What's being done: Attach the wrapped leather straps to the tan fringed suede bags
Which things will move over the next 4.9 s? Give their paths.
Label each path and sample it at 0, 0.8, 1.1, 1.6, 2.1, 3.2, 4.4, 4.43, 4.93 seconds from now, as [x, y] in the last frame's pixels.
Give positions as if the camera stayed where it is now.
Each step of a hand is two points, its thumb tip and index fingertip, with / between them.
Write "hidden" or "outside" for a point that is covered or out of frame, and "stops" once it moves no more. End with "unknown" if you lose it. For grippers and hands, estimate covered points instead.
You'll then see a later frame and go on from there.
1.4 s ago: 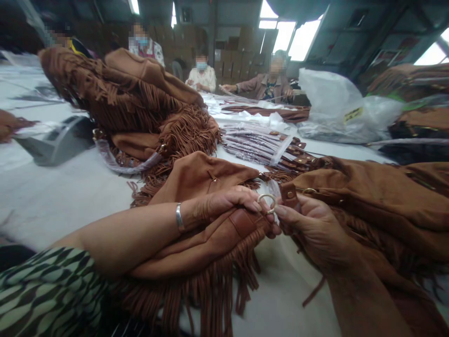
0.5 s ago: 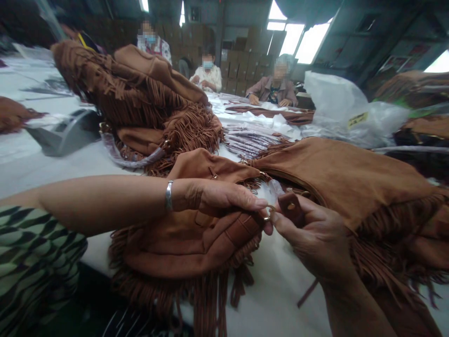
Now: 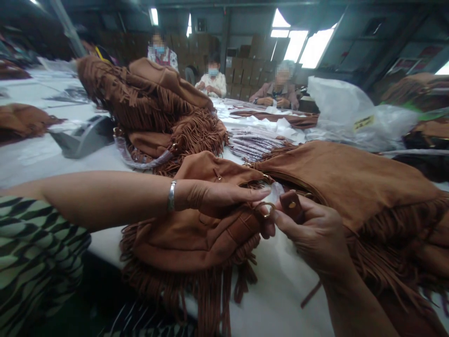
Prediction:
tan fringed suede bag: [200, 223] [200, 220] [201, 215] [201, 218] [205, 217] [196, 214] [199, 216] [198, 217] [198, 213]
plastic-wrapped leather strap: [278, 191] [278, 191] [276, 192] [285, 201] [292, 204] [279, 200] [274, 200] [273, 199] [278, 201]
left hand: [274, 193]/[269, 231] [255, 203]/[275, 226] [257, 199]/[265, 223] [263, 213]/[262, 236] [266, 215]/[259, 240] [254, 207]/[251, 228] [258, 207]/[254, 236] [258, 207]/[254, 232] [255, 218]/[241, 225]
right hand: [267, 208]/[273, 221] [288, 193]/[281, 208] [286, 205]/[280, 222] [274, 235]/[281, 246] [274, 241]/[292, 256] [262, 226]/[273, 242] [261, 225]/[275, 244] [262, 225]/[276, 243] [259, 223]/[279, 240]

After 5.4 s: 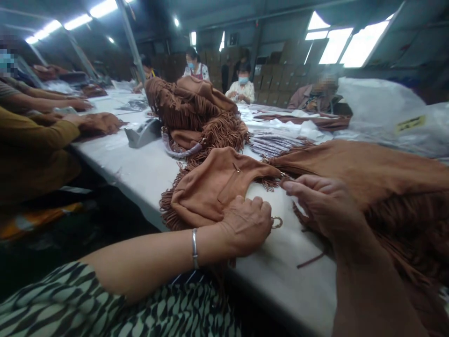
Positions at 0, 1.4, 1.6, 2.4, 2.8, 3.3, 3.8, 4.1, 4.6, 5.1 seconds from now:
tan fringed suede bag: [214, 192] [213, 180] [214, 178] [215, 174] [215, 173] [213, 175] [214, 174] [213, 173] [212, 176] [212, 178]
plastic-wrapped leather strap: [293, 190] hidden hidden [284, 179] [290, 185] [281, 178] [273, 178] [273, 178] [274, 176] [280, 176]
left hand: [273, 221]/[266, 211] [262, 198]/[258, 192] [264, 199]/[260, 194] [264, 190]/[260, 190] [266, 189]/[260, 189] [264, 193]/[258, 192] [260, 212]/[256, 208] [262, 219]/[256, 205] [259, 222]/[253, 212] [261, 223]/[256, 216]

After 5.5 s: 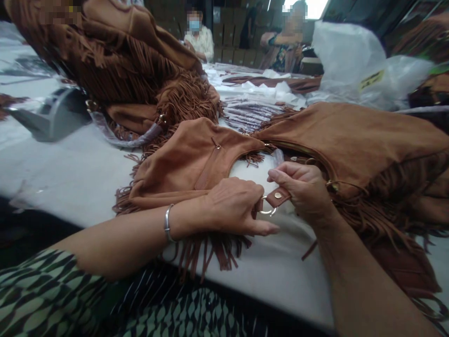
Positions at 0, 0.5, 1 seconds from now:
left hand: [274, 230]/[255, 208] [280, 228]/[257, 213] [268, 217]/[272, 212]
right hand: [266, 172]/[271, 181] [264, 177]/[272, 187] [270, 175]/[280, 185]

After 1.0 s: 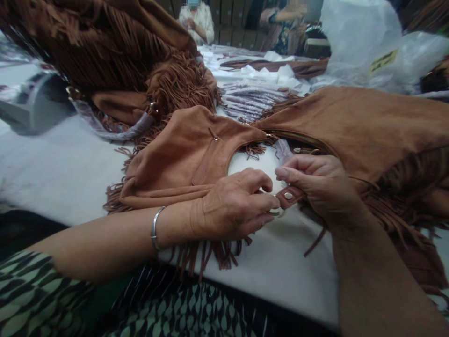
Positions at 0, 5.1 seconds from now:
tan fringed suede bag: [184, 168] [112, 18]
tan fringed suede bag: [375, 140] [235, 186]
left hand: [272, 215]/[276, 209] [232, 145]/[225, 148]
right hand: [275, 169]/[286, 180] [333, 108]/[329, 123]

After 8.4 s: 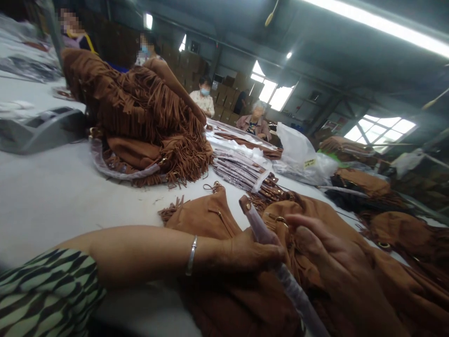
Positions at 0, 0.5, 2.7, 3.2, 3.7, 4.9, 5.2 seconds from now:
tan fringed suede bag: [224, 271] [224, 271] hidden [225, 256] [226, 250] [230, 256] [230, 257]
plastic-wrapped leather strap: [288, 279] [278, 271] hidden [264, 231] [274, 235] [271, 250] [272, 251]
left hand: [287, 254]/[280, 258] [251, 234]/[242, 242] unknown
right hand: [297, 227]/[283, 220] [244, 221]/[247, 228] unknown

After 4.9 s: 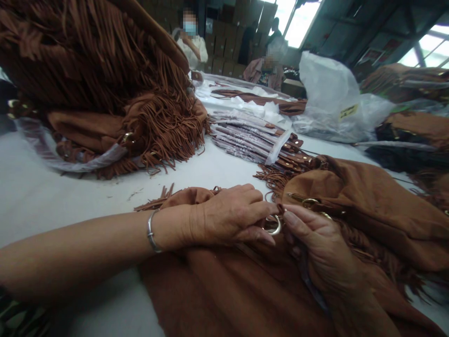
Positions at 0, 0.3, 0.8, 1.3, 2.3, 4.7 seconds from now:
tan fringed suede bag: [235, 281] [235, 281] [235, 287] [229, 285] [230, 293] [233, 289]
plastic-wrapped leather strap: [306, 271] [308, 274] [309, 280] [305, 279] [308, 288] [358, 261]
left hand: [275, 246]/[272, 215] [268, 237]/[259, 218] [272, 239]/[258, 220] [269, 243]/[257, 222] [269, 258]/[260, 243] [335, 254]/[317, 249]
right hand: [284, 211]/[277, 214] [281, 209]/[276, 209] [280, 208]/[282, 227] [275, 208]/[276, 225] [273, 218]/[281, 240] outside/[392, 316]

